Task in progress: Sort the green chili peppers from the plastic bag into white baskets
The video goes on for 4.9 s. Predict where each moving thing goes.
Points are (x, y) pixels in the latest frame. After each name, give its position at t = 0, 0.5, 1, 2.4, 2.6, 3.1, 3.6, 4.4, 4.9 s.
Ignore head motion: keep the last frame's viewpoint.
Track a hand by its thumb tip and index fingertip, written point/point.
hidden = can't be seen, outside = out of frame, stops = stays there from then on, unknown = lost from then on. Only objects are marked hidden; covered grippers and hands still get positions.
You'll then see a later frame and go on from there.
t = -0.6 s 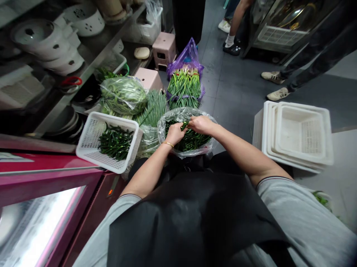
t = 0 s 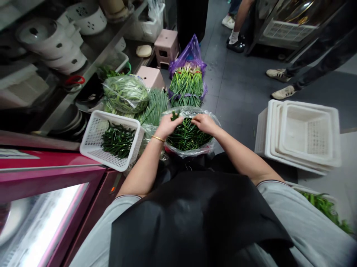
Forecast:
bunch of green chili peppers: (175, 117) (179, 121) (121, 116) hidden hidden hidden hidden hidden hidden
bunch of green chili peppers: hidden hidden hidden (186, 141) (185, 135) (181, 120) (181, 139) (171, 137) (184, 130)
left hand: (181, 118)/(178, 122) (187, 120)/(184, 122) (131, 120)/(123, 117) (189, 145)/(189, 145) (190, 132)/(190, 132) (186, 121)/(184, 124) (188, 131)/(184, 138) (182, 137)/(177, 141) (192, 131)/(187, 132)
right hand: (192, 121)/(191, 123) (187, 128)/(189, 134) (193, 132)/(198, 127) (188, 126)/(190, 137) (196, 123)/(196, 124) (194, 119)/(192, 122) (187, 139)/(183, 137) (186, 129)/(189, 127) (187, 124)/(188, 126)

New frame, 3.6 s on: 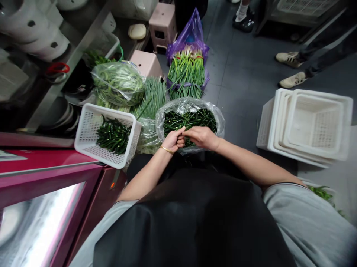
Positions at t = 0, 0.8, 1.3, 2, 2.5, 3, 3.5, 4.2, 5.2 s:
bunch of green chili peppers: (181, 136) (170, 135) (184, 126) (178, 131) (182, 129) (169, 131) (183, 131) (165, 132) (182, 122)
left hand: (189, 128)/(184, 135) (182, 135)/(177, 138) (193, 127)/(188, 128) (188, 130)/(188, 132) (194, 133)/(187, 134) (181, 132)/(176, 132) (193, 136)/(184, 136) (173, 130)/(172, 128) (195, 127)/(187, 123)
right hand: (188, 137)/(183, 134) (187, 124)/(189, 121) (187, 120)/(188, 122) (190, 125)/(189, 124) (185, 122)/(194, 131) (189, 129)/(191, 126) (188, 129)/(192, 134) (194, 125)/(193, 126) (189, 119)/(189, 120)

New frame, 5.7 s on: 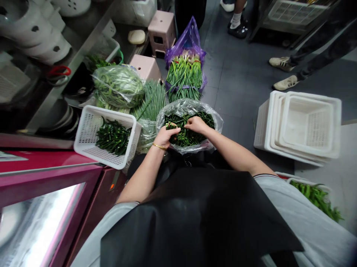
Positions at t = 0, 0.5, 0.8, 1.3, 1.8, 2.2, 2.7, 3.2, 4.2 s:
bunch of green chili peppers: (171, 128) (175, 128) (174, 128) (176, 140) (170, 137) (172, 141) (173, 145) (174, 141) (177, 141)
left hand: (181, 130)/(175, 130) (186, 128)/(182, 127) (185, 129)/(179, 129) (185, 146)/(183, 143) (177, 131)/(174, 133) (178, 136)/(176, 136) (178, 153)/(176, 146) (182, 148)/(177, 143) (180, 146)/(178, 138)
right hand: (187, 125)/(191, 126) (188, 121)/(191, 121) (185, 128)/(189, 130) (182, 133)/(186, 137) (180, 127)/(178, 125) (179, 141)/(176, 137) (177, 136)/(185, 146) (184, 133)/(184, 127) (186, 131)/(187, 139)

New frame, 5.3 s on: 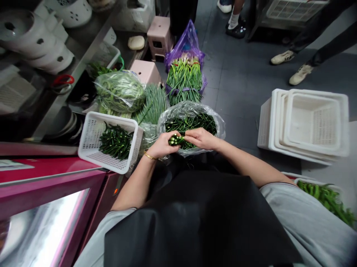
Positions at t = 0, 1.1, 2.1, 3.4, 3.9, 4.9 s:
bunch of green chili peppers: (176, 140) (111, 136) hidden hidden hidden hidden
bunch of green chili peppers: hidden hidden hidden (177, 143) (166, 144) (177, 136)
left hand: (179, 147)/(181, 141) (126, 141)/(118, 132) (186, 129)/(187, 130) (184, 135)/(184, 138) (174, 138)/(172, 140) (187, 128)/(182, 132)
right hand: (184, 139)/(192, 143) (186, 122)/(191, 120) (191, 131)/(192, 132) (187, 132)/(187, 131) (188, 134)/(192, 131) (188, 133)/(190, 131)

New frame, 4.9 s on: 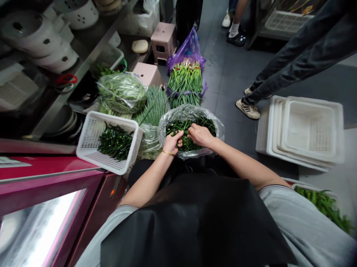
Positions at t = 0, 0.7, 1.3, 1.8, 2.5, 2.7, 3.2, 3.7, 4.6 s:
bunch of green chili peppers: (176, 138) (177, 144) (183, 156) (181, 154) (168, 149) (167, 144) (184, 137) (168, 136) (174, 132)
left hand: (187, 130)/(181, 134) (185, 135)/(182, 138) (193, 150)/(185, 155) (189, 148)/(185, 153) (175, 140)/(173, 141) (173, 140)/(170, 139) (186, 138)/(189, 135) (177, 134)/(175, 136) (181, 135)/(179, 130)
right hand: (187, 135)/(189, 134) (190, 140)/(186, 138) (189, 140)/(195, 145) (183, 139)/(188, 141) (187, 126)/(189, 121) (194, 120)/(194, 119) (191, 137)/(194, 140) (197, 131)/(196, 129) (191, 124)/(192, 126)

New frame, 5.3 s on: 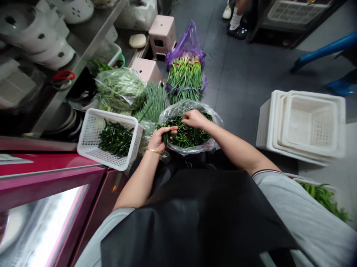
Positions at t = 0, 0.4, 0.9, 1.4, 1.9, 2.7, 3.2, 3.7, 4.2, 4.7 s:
bunch of green chili peppers: (165, 134) (184, 129) (185, 122) (178, 130) (176, 129) (184, 124) (162, 126) hidden hidden hidden
left hand: (170, 128)/(173, 128) (192, 128)/(187, 127) (195, 127)/(191, 123) (188, 132)/(186, 128) (185, 130)/(183, 126) (192, 131)/(190, 125) (172, 128)/(168, 124) (147, 120)/(148, 122) (199, 134)/(194, 139) (191, 131)/(194, 127)
right hand: (182, 122)/(185, 123) (195, 123)/(195, 122) (194, 117)/(194, 119) (200, 136)/(201, 136) (202, 126)/(201, 126) (188, 121)/(193, 124) (197, 124)/(198, 124) (189, 124)/(190, 123) (193, 129)/(197, 135) (201, 131)/(203, 133)

